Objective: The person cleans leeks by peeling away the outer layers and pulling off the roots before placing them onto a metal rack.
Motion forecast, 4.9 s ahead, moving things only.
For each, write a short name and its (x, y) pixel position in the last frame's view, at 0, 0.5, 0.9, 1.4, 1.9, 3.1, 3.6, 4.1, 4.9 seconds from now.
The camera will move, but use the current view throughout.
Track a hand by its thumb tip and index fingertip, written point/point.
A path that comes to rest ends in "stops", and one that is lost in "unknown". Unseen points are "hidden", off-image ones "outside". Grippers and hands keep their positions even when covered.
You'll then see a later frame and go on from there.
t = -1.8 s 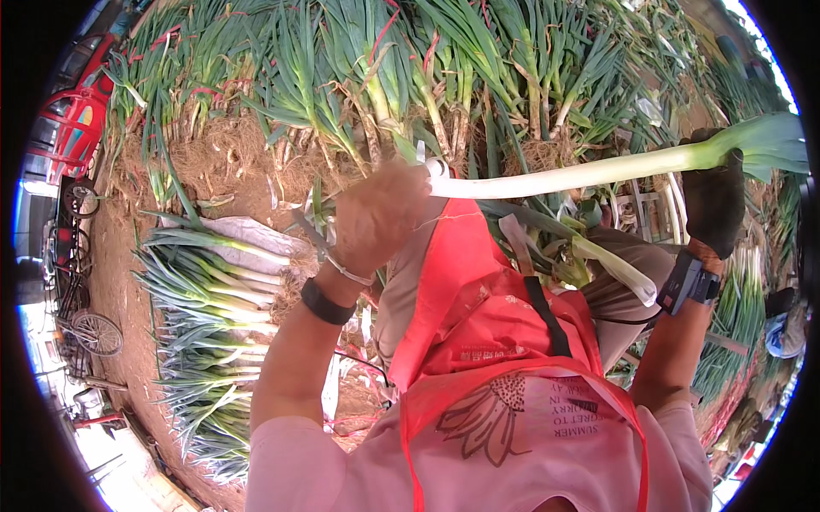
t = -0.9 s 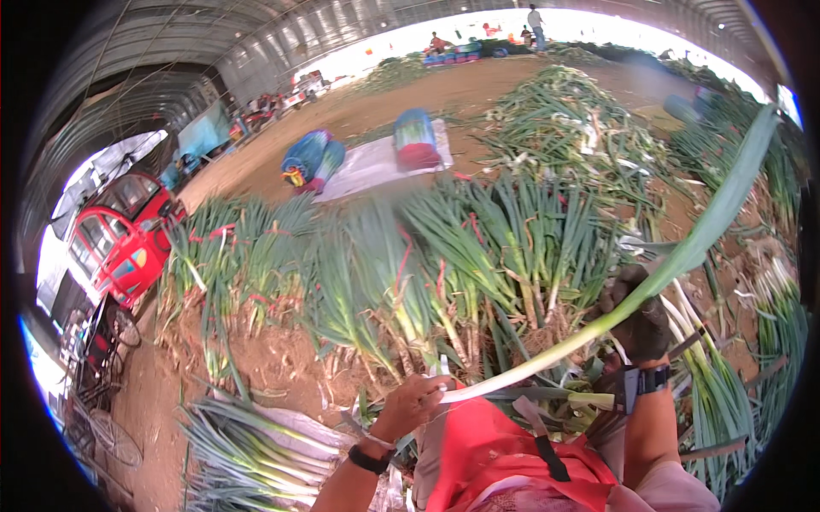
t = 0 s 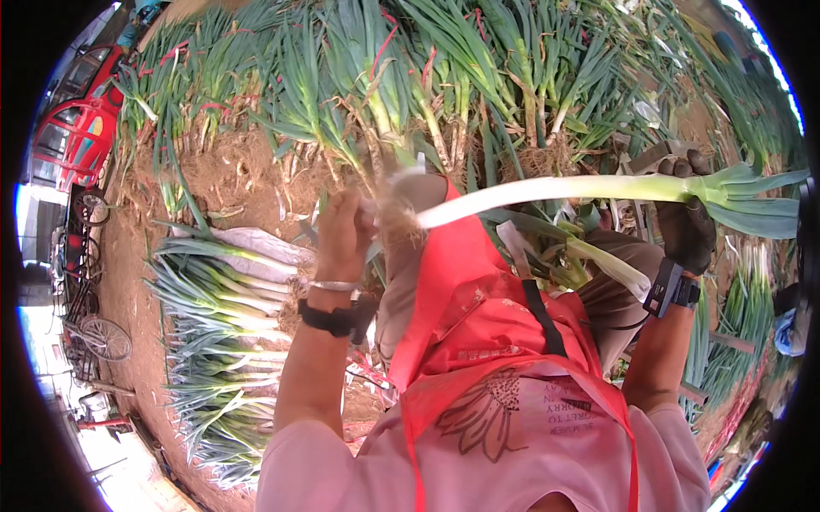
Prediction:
leek with long white stalk and blue-green leaves: (609, 187) (648, 194) (643, 191) (617, 206) (621, 201) (607, 182) (635, 164) (728, 191) (677, 269)
left hand: (351, 194)/(357, 191) (495, 207)/(505, 188) (490, 205)/(497, 190) (362, 157)/(369, 158) (462, 229)/(452, 206) (363, 201)/(347, 182) (401, 174)/(404, 160) (414, 127)/(409, 136) (436, 161)/(437, 152)
right hand: (691, 206)/(684, 151) (699, 222)/(697, 162) (701, 212)/(696, 151) (712, 244)/(719, 182) (710, 233)/(714, 173) (703, 179)/(689, 142) (722, 171)/(699, 132) unknown

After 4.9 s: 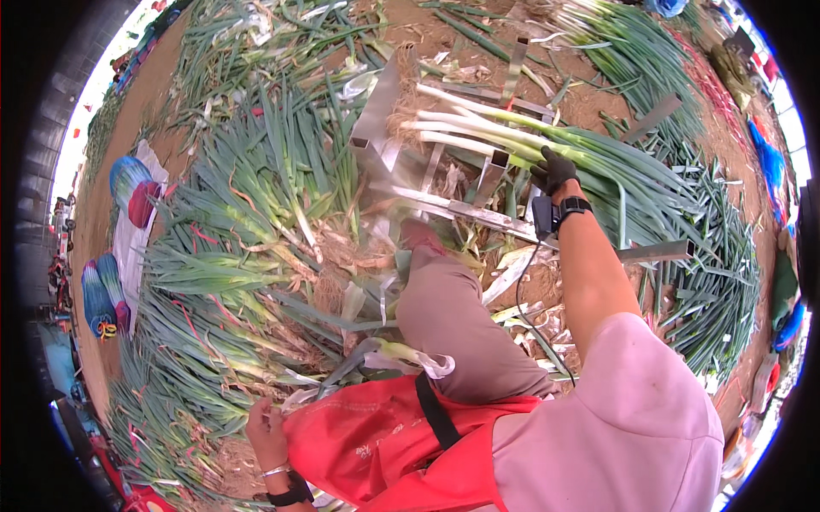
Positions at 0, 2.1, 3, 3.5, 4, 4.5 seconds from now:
leek with long green leaves and stringy roots: hidden (219, 385) (183, 416) (205, 421) (217, 436) (217, 444)
left hand: (276, 412)/(271, 402) (191, 391)/(196, 371) (183, 429)/(179, 411) (202, 423)/(199, 403) (182, 422)/(177, 406) (152, 436)/(152, 426)
right hand: (543, 144)/(543, 151) (274, 384)/(277, 375) (226, 417)/(213, 392) (241, 429)/(235, 412) (270, 429)/(283, 428) (431, 397)/(433, 388)

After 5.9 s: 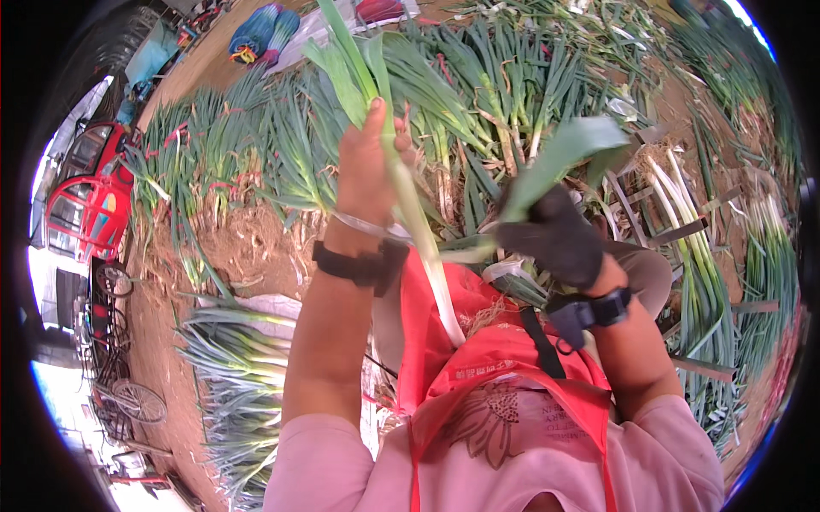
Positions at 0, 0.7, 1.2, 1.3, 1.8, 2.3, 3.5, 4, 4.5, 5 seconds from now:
leek with long green leaves and stringy roots: (397, 173) (332, 171) (422, 165) (428, 158) (433, 158) (439, 169) (326, 184) (307, 146) (336, 147) (360, 149)
left hand: (377, 101)/(391, 115) (267, 100)/(304, 93) (404, 166)/(428, 146) (418, 171)/(436, 149) (438, 187)/(445, 182) (393, 106)/(422, 96) (240, 135)/(253, 138) (255, 139)/(248, 131) (283, 113)/(284, 107) (261, 93)/(273, 98)
right hand: (502, 236)/(506, 214) (481, 257)/(481, 237) (459, 287)/(470, 267) (463, 289)/(472, 267) (472, 293)/(477, 275) (480, 275)/(489, 257) (654, 287)/(648, 282) (487, 233)/(468, 205) (616, 310)/(615, 282) (596, 224)/(589, 196)

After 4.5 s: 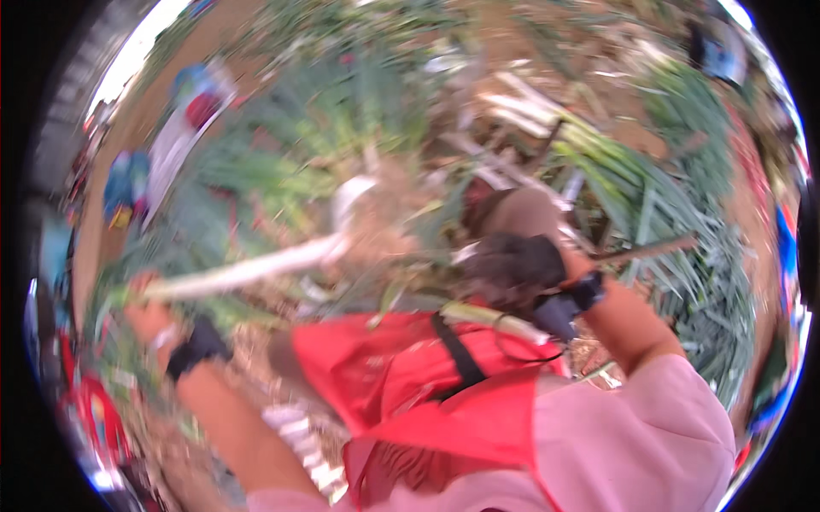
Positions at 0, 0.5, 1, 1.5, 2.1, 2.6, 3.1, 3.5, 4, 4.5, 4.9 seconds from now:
leek with long green leaves and stringy roots: (205, 283) (214, 280) (202, 309) (162, 280) (199, 202) (238, 214) (300, 195) (298, 192) (283, 204) (268, 213) (262, 212)
left hand: (154, 282)/(152, 277) (129, 281)/(136, 282) (136, 290)/(144, 287) (94, 256)/(97, 244) (238, 305)/(228, 293) (264, 301)/(253, 295) (231, 343)/(236, 353) (286, 326)/(261, 321) (284, 319)/(265, 322) (275, 318)/(260, 318) (275, 308)/(256, 306)
right hand: (484, 288)/(469, 262) (402, 231)/(382, 209) (475, 291)/(466, 280) (342, 184)/(315, 158) (170, 177)/(177, 162) (208, 183)/(216, 175) (292, 117)/(281, 109) (326, 100)/(315, 97) (294, 160)/(287, 136) (288, 155)/(269, 145) (273, 166)/(255, 155)

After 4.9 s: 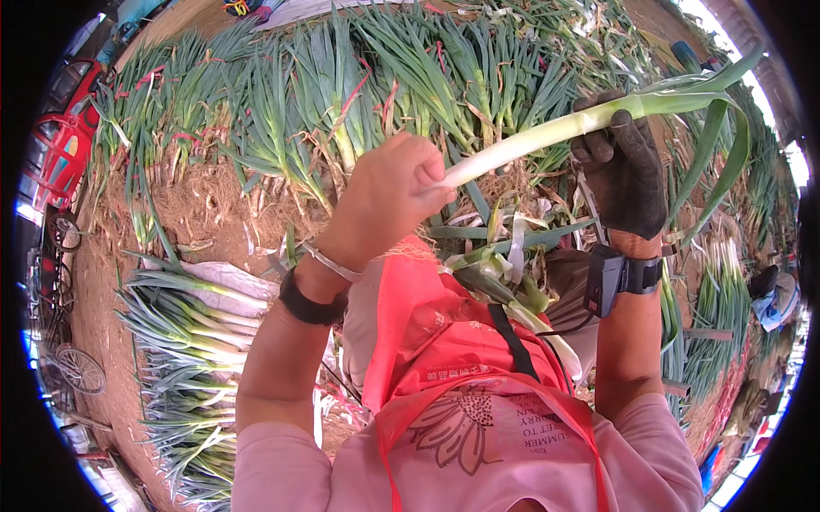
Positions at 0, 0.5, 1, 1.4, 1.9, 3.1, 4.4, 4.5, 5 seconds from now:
leek with long green leaves and stringy roots: (570, 125) (559, 118) (549, 137) (553, 132) (556, 134) (536, 141) (546, 98) (524, 117) (533, 133)
left hand: (447, 194)/(432, 176) (405, 201)/(398, 197) (362, 207)/(360, 193) (413, 214)/(413, 204) (405, 208)/(404, 203) (380, 222)/(370, 206) (369, 248)/(363, 233) (371, 243)/(361, 229) (379, 230)/(370, 215)
right hand: (627, 120)/(604, 92) (611, 109)/(608, 105) (641, 119)/(633, 114) (633, 116)/(628, 108) (639, 118)/(630, 105) (624, 110)/(603, 99) (619, 77)/(598, 49) (606, 88)/(589, 61) (582, 117)/(583, 86)

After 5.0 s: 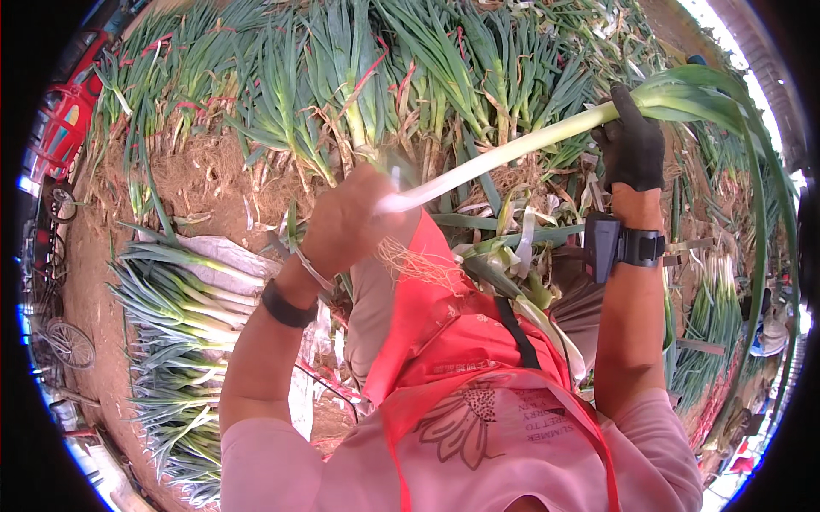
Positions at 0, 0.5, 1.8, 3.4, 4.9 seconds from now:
leek with long green leaves and stringy roots: (564, 129) (568, 136) (737, 226) (579, 143) hidden
left hand: (396, 214)/(389, 197) (393, 214)/(384, 196) (322, 191)/(316, 183) (380, 317)/(333, 274) (345, 168)/(344, 173)
right hand: (608, 119)/(612, 89) (637, 112)/(627, 93) (753, 260)/(753, 255) unknown

